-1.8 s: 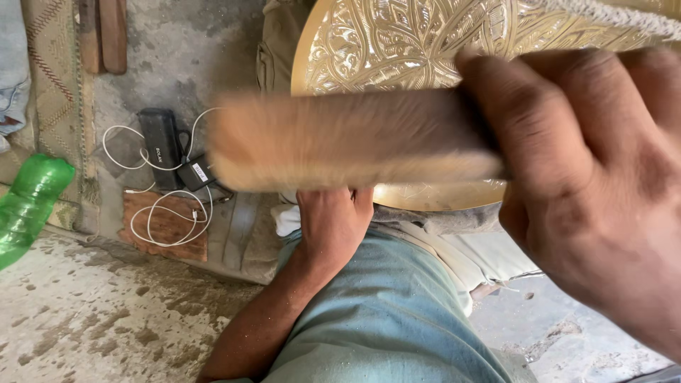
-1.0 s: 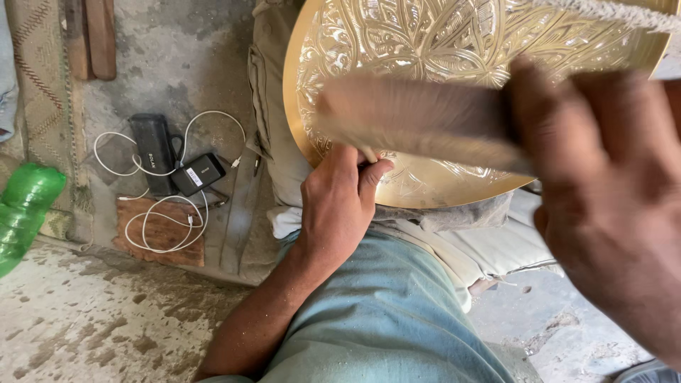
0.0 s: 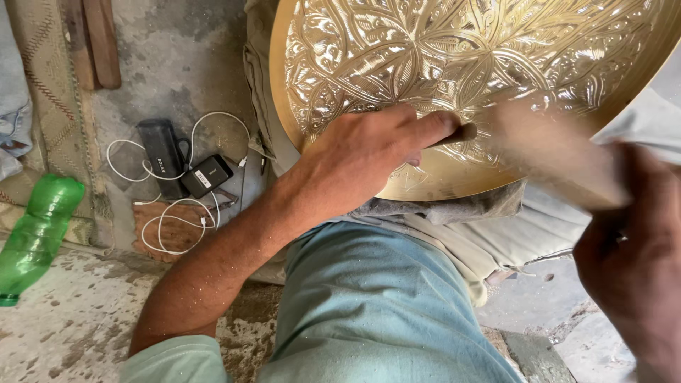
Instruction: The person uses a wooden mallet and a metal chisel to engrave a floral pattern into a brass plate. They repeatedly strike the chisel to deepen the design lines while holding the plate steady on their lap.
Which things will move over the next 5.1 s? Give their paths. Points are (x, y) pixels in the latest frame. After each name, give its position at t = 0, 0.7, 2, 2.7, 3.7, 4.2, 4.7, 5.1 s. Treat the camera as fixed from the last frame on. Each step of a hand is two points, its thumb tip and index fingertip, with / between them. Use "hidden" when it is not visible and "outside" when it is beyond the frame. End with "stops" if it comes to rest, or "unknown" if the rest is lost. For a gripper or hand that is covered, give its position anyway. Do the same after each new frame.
wooden mallet: (585, 170) (585, 94) (436, 108) (648, 164) (560, 194) (562, 184) (565, 180) (554, 183)
metal chisel with wooden handle: (449, 136) (396, 123) hidden (435, 137) (458, 154) (452, 148) (442, 150) (442, 150)
left hand: (410, 141)/(450, 115) (403, 147)/(394, 111) (379, 161)/(367, 148) (434, 160)/(442, 119) (427, 170)/(458, 142) (426, 168)/(456, 135) (430, 173)/(449, 135) (427, 171)/(448, 135)
right hand: (603, 204)/(623, 168) (611, 159)/(602, 78) (540, 124)/(504, 49) (610, 212)/(657, 145) (593, 238)/(611, 186) (594, 219)/(625, 172) (606, 217)/(643, 166) (593, 223)/(622, 173)

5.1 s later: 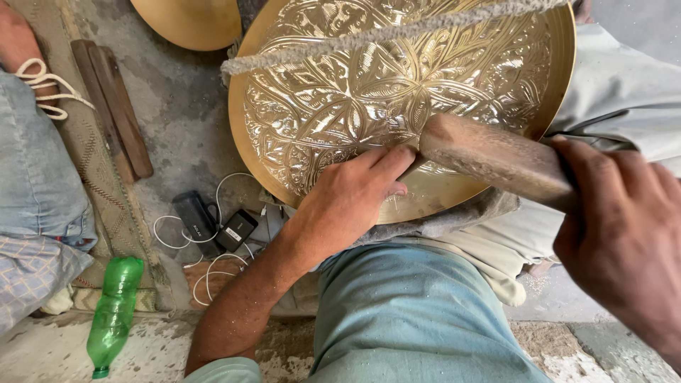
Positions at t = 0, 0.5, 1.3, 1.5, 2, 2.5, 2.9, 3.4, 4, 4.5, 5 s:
wooden mallet: (527, 168) (521, 160) (585, 135) (532, 157) (541, 152) (541, 151) (516, 162) (505, 158) (521, 136) (495, 140) (508, 116)
metal chisel with wooden handle: (412, 165) (405, 166) (397, 164) (399, 169) (391, 166) (388, 171) (387, 173) (382, 174) (369, 170) (371, 174) (375, 168)
left hand: (405, 186)/(412, 151) (402, 186)/(402, 157) (400, 187)/(396, 155) (399, 188)/(396, 160) (398, 187)/(391, 160) (396, 188)/(387, 164) (396, 188)/(390, 159) (392, 188)/(385, 156) (384, 182)/(368, 157) stops
right hand: (576, 197)/(584, 145) (574, 189)/(583, 134) (564, 186)/(603, 136) (566, 196)/(580, 132) (567, 184)/(572, 128) (568, 176)/(579, 112) (575, 180)/(567, 126) (570, 171)/(562, 115) (586, 160)/(565, 109) (574, 153)/(548, 89) (558, 151)/(546, 96)

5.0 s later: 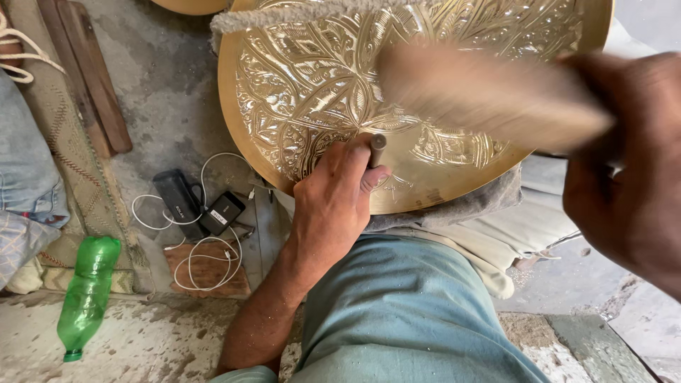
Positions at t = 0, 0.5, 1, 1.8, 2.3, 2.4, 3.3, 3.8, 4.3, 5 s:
wooden mallet: (527, 103) (513, 113) (496, 123) (495, 109) (514, 81) (477, 120) (485, 102) (578, 149) outside (661, 137)
metal chisel with wooden handle: (376, 153) (373, 153) (371, 163) (367, 160) (365, 146) (367, 158) (362, 156) (183, 220) hidden hidden
left hand: (387, 170)/(376, 140) (385, 168)/(368, 143) (383, 166)/(369, 141) (384, 166)/(367, 141) (381, 164)/(361, 134) (382, 164)/(362, 137) (378, 163)/(352, 142) (211, 205)/(201, 198) (255, 223)/(218, 200) (327, 286)/(315, 283)
right hand: (577, 145)/(573, 82) (559, 114)/(524, 72) (572, 127)/(563, 40) (569, 118)/(542, 61) (563, 119)/(529, 43) (566, 115)/(532, 52) (596, 105)/(522, 33) (653, 178)/(631, 108) (628, 196)/(675, 170) (612, 173)/(649, 153)

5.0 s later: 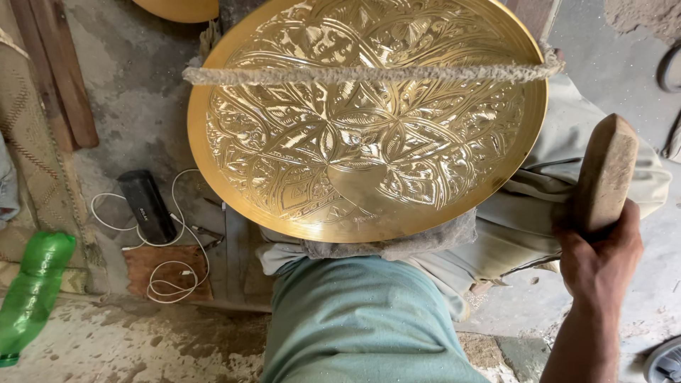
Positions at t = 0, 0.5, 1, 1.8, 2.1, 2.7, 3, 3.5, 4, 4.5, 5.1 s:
wooden mallet: (601, 191) (618, 193) (497, 157) (443, 150) (450, 119) (445, 137) (420, 147) (421, 141) (406, 164) (403, 177) (440, 136)
metal chisel with wooden handle: hidden (222, 258) (313, 187) (327, 186) (322, 181) (323, 189) (322, 192) (324, 188) (323, 195) (323, 195) (305, 199)
left hand: (292, 299)/(281, 295) (248, 250)/(236, 242) (335, 196)/(307, 171) (341, 194)/(319, 176) (341, 194)/(315, 174) (339, 197)/(317, 187) (340, 196)/(318, 186) (342, 196)/(318, 182) (339, 200)/(319, 189) (337, 198)/(316, 189) (331, 201)/(303, 190)
right hand: (559, 219)/(591, 204) (560, 230)/(600, 200) (551, 186)/(536, 137) (526, 158)/(463, 109) (519, 149)/(446, 103) (508, 167)/(441, 108) (511, 168)/(434, 116) (507, 164)/(423, 110) (499, 162)/(423, 116) (490, 185)/(399, 122) (520, 155)/(464, 92)

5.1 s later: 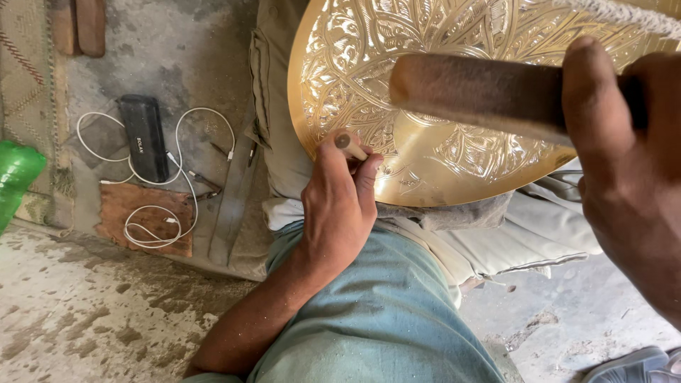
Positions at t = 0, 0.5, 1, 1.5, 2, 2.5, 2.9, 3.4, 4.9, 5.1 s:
wooden mallet: (532, 100) (457, 128) (452, 108) (463, 76) (473, 123) (498, 83) (466, 111) (460, 124) (451, 133) (500, 77)
left hand: (380, 158)/(355, 140) (376, 165)/(355, 151) (384, 162)/(362, 159) (380, 165)/(358, 156) (384, 164)/(352, 151) (381, 162)/(357, 146) (382, 164)/(357, 155) (381, 164)/(355, 151) (381, 172)/(362, 165) (380, 167)/(359, 154)
right hand: (611, 132)/(586, 52) (550, 128)/(504, 61) (544, 103)/(516, 39) (576, 109)/(522, 43) (562, 125)/(511, 59) (566, 97)/(528, 21) (534, 105)/(495, 42) (539, 124)/(486, 58) (550, 132)/(489, 62) (556, 134)/(513, 60)

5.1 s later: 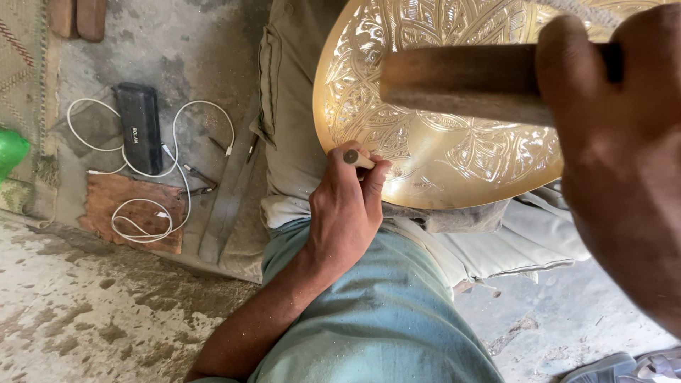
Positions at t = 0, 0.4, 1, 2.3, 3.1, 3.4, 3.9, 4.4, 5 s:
wooden mallet: (516, 83) (451, 144) (441, 142) (466, 146) (521, 150) (600, 151) (554, 248) (541, 233) (515, 257)
metal chisel with wooden handle: (362, 161) hidden hidden hidden hidden (271, 145) (296, 118) (270, 144) (488, 195)
engraved brass plate: (505, 43) (505, 43) (505, 43) (505, 43) (505, 43) (505, 43) (492, 76) (474, 77) (474, 77)
left hand: (386, 167)/(367, 153) (378, 180)/(368, 165) (381, 176)/(363, 167) (367, 182)/(354, 185) (366, 183)/(345, 169) (297, 155)/(274, 133) (321, 140)/(310, 140) (293, 157)/(284, 128) (464, 194)/(496, 185)
right hand: (564, 139)/(531, 67) (546, 144)/(495, 66) (544, 128)/(508, 60) (523, 144)/(493, 85) (521, 149)/(530, 94) (569, 203)/(624, 156) (514, 250)/(529, 241) (514, 234)/(523, 222) (474, 275)/(509, 266)

